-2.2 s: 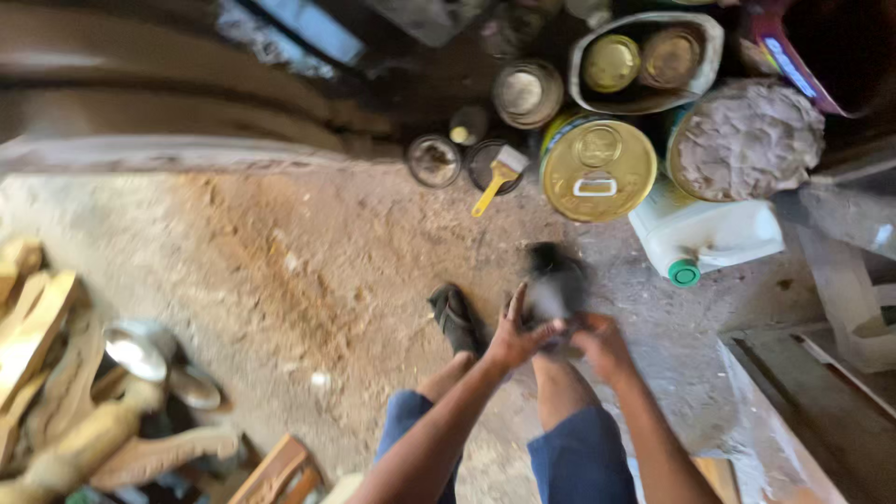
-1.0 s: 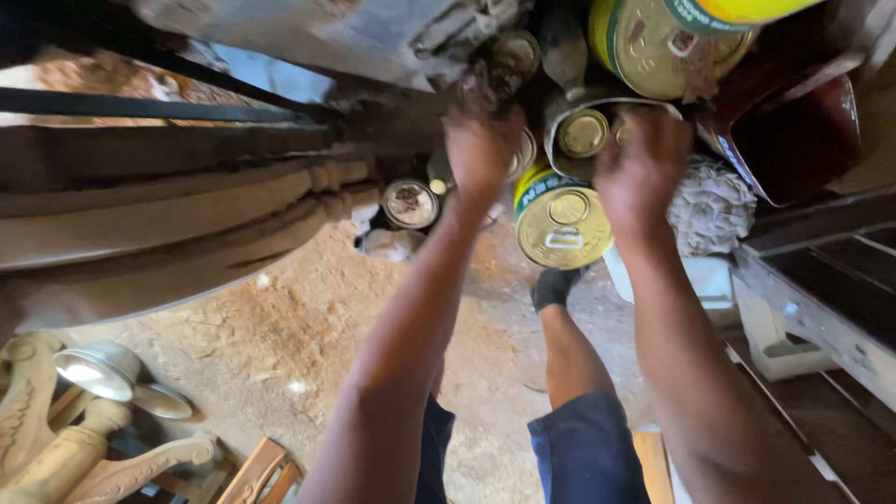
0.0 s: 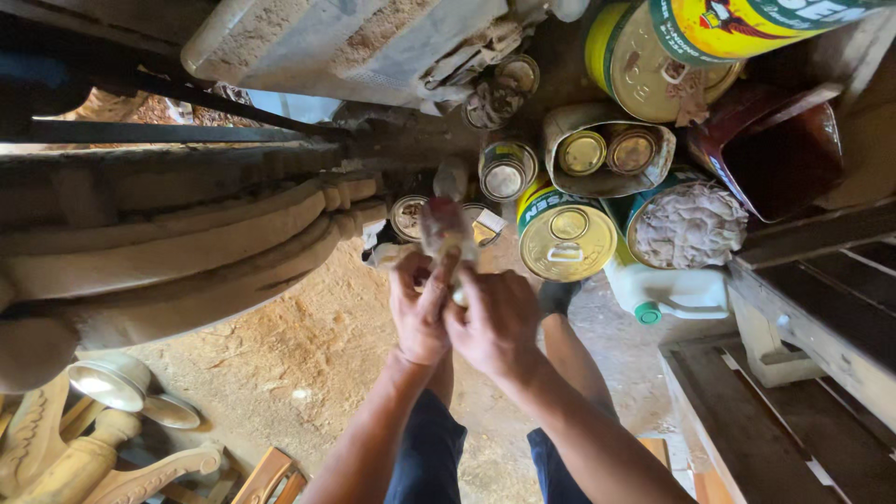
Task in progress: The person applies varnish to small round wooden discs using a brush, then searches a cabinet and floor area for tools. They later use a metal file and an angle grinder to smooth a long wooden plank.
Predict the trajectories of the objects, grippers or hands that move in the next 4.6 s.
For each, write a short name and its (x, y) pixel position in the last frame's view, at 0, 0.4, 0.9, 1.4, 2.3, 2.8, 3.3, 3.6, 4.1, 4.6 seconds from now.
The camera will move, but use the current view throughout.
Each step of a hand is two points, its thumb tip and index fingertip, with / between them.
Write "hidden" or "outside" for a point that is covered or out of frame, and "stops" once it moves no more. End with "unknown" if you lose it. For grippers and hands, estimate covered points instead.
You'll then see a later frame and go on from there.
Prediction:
small dusty bottle with pale cap: (448, 238) (413, 170) (444, 137) stops
cut white plastic container holding two small tins: (609, 151) (609, 151) (609, 151) (606, 157) outside outside outside outside outside outside
left hand: (461, 281)/(451, 247) (425, 184)/(408, 165) (452, 171)/(441, 161) (555, 161)/(540, 165) outside outside outside outside outside outside
right hand: (453, 291)/(462, 264) (493, 282)/(503, 255) (632, 280)/(646, 266) (655, 313)/(666, 295) outside outside outside outside outside outside

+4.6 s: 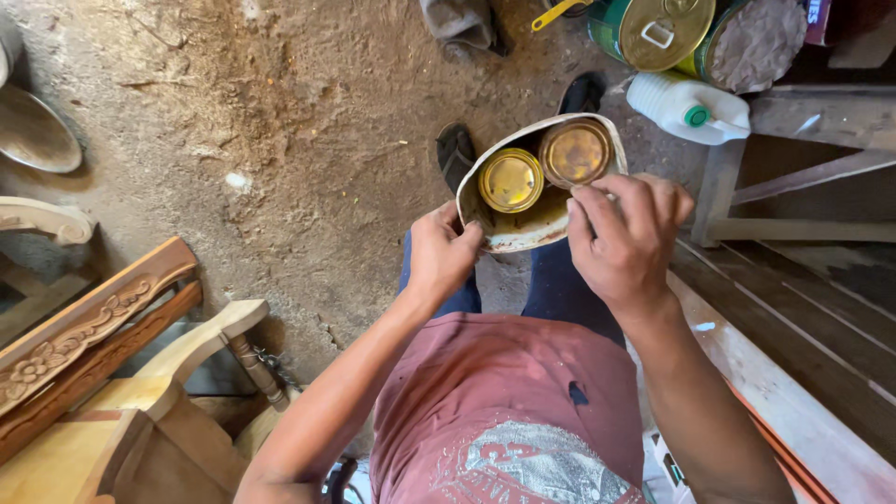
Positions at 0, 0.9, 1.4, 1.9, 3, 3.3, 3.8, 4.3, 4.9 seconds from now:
grey cloth rag: (461, 24) (461, 24) (461, 24) (461, 24) (494, 99) hidden hidden hidden hidden
cut white plastic container holding two small tins: (542, 182) outside outside outside outside outside hidden hidden hidden
left hand: (474, 221)/(484, 206) outside unknown
right hand: (576, 202)/(577, 197) (782, 135)/(800, 114) (744, 93)/(756, 74) (681, 63)/(690, 42) (572, 176)/(573, 132) unknown

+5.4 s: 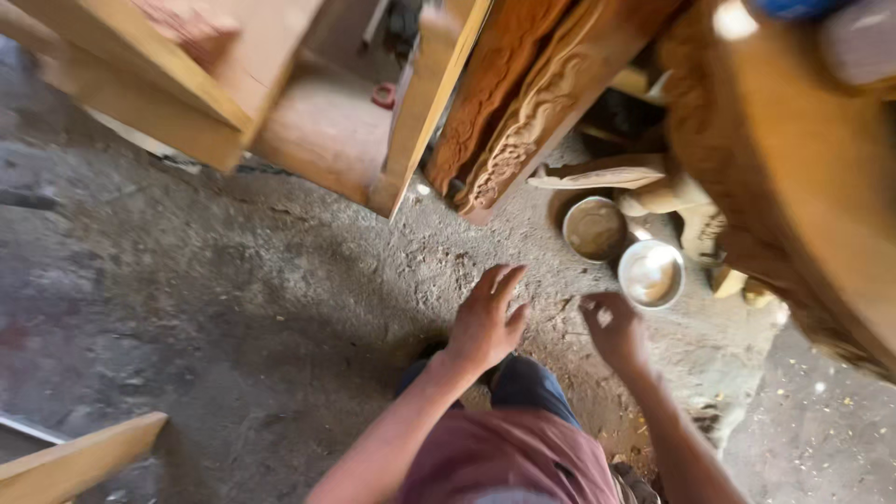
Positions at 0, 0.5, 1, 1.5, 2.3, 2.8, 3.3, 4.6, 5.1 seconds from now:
pointed rusty metal blade: hidden hidden hidden (507, 346) (452, 483) (545, 420) (503, 374) (388, 448) (426, 363)
dark flat metal blade: hidden hidden hidden (508, 373) outside outside (526, 500) outside (868, 454)
left hand: (528, 306)/(521, 267) (543, 254)/(541, 230) (516, 269)/(513, 251) (507, 356)/(525, 339) outside/(471, 492) outside/(523, 503) (499, 489)/(499, 456) (407, 442)/(404, 459) (448, 418)/(464, 417)
right hand: (583, 305)/(587, 296) (644, 135)/(647, 119) (623, 95)/(625, 84) (527, 467)/(527, 430) outside (551, 466)/(551, 467) (515, 443)/(521, 450) (652, 443)/(658, 421) (760, 397)/(779, 374)

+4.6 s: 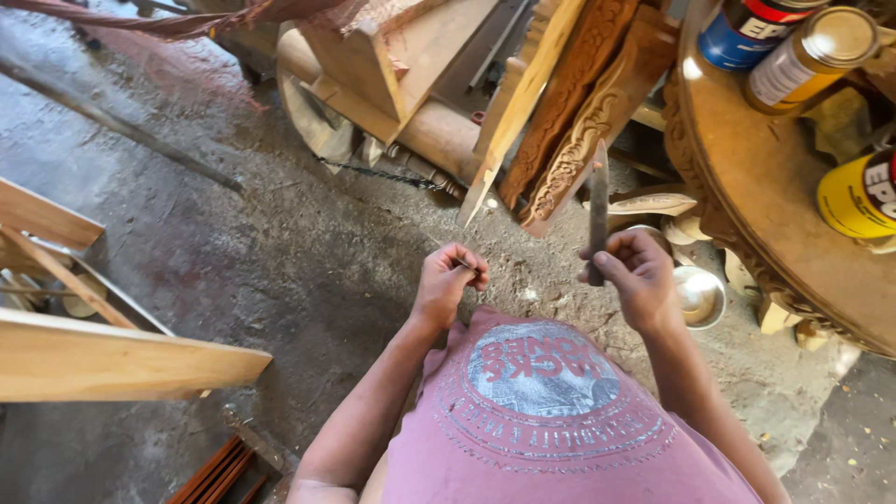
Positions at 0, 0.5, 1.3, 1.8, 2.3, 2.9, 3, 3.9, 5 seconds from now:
pointed rusty metal blade: (463, 262) (491, 209) (589, 219) (610, 212) (688, 210) (873, 220) (826, 226) (355, 356) outside
dark flat metal blade: (598, 217) (652, 194) (797, 150) (845, 140) outside outside outside hidden hidden
left hand: (473, 264)/(471, 267) (498, 239)/(505, 246) (566, 240)/(579, 245) (609, 236)/(612, 235) (655, 229)/(662, 218) (885, 231)/(859, 227) (838, 236)/(823, 239) (326, 372)/(324, 369) outside
right hand: (600, 256)/(605, 248) (660, 236)/(666, 219) (766, 192)/(792, 167) (804, 194)/(821, 168) outside outside (869, 274)/(887, 263) (386, 346)/(377, 343) outside

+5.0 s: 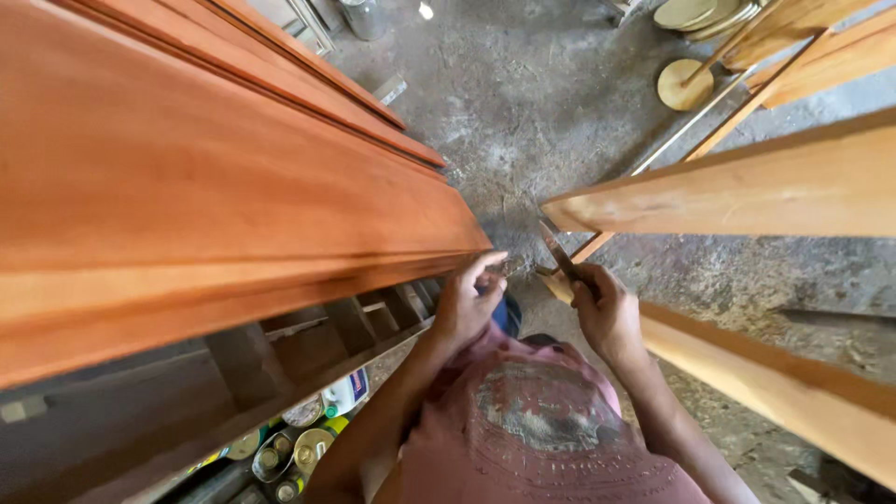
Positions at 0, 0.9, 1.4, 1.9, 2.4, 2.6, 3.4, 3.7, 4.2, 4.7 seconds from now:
pointed rusty metal blade: (559, 255) outside outside outside outside outside outside outside outside outside
left hand: (500, 283)/(500, 263) outside outside outside outside outside outside outside outside outside
right hand: (580, 287)/(576, 272) outside outside outside outside outside outside outside outside outside

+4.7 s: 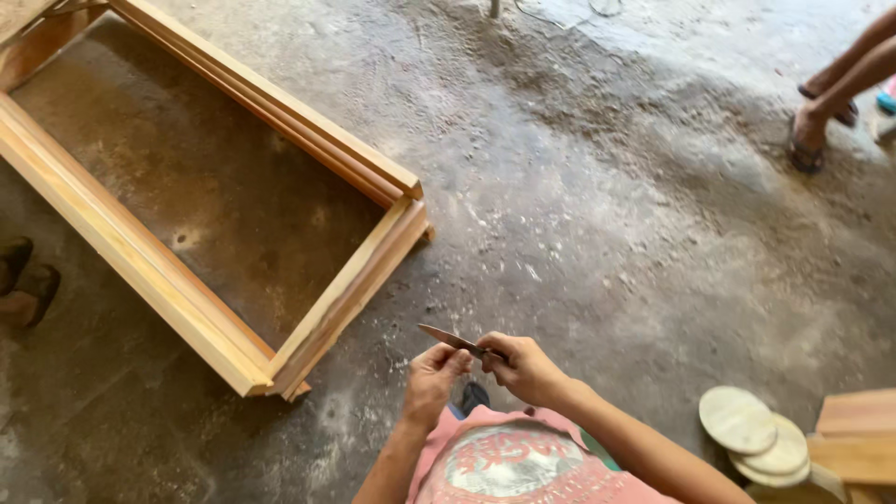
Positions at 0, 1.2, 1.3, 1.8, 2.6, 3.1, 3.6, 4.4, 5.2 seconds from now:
pointed rusty metal blade: (456, 342) outside outside outside outside outside outside outside outside
left hand: (465, 357)/(470, 357) outside outside outside outside outside outside outside outside
right hand: (487, 361)/(477, 352) outside outside outside outside outside outside outside outside

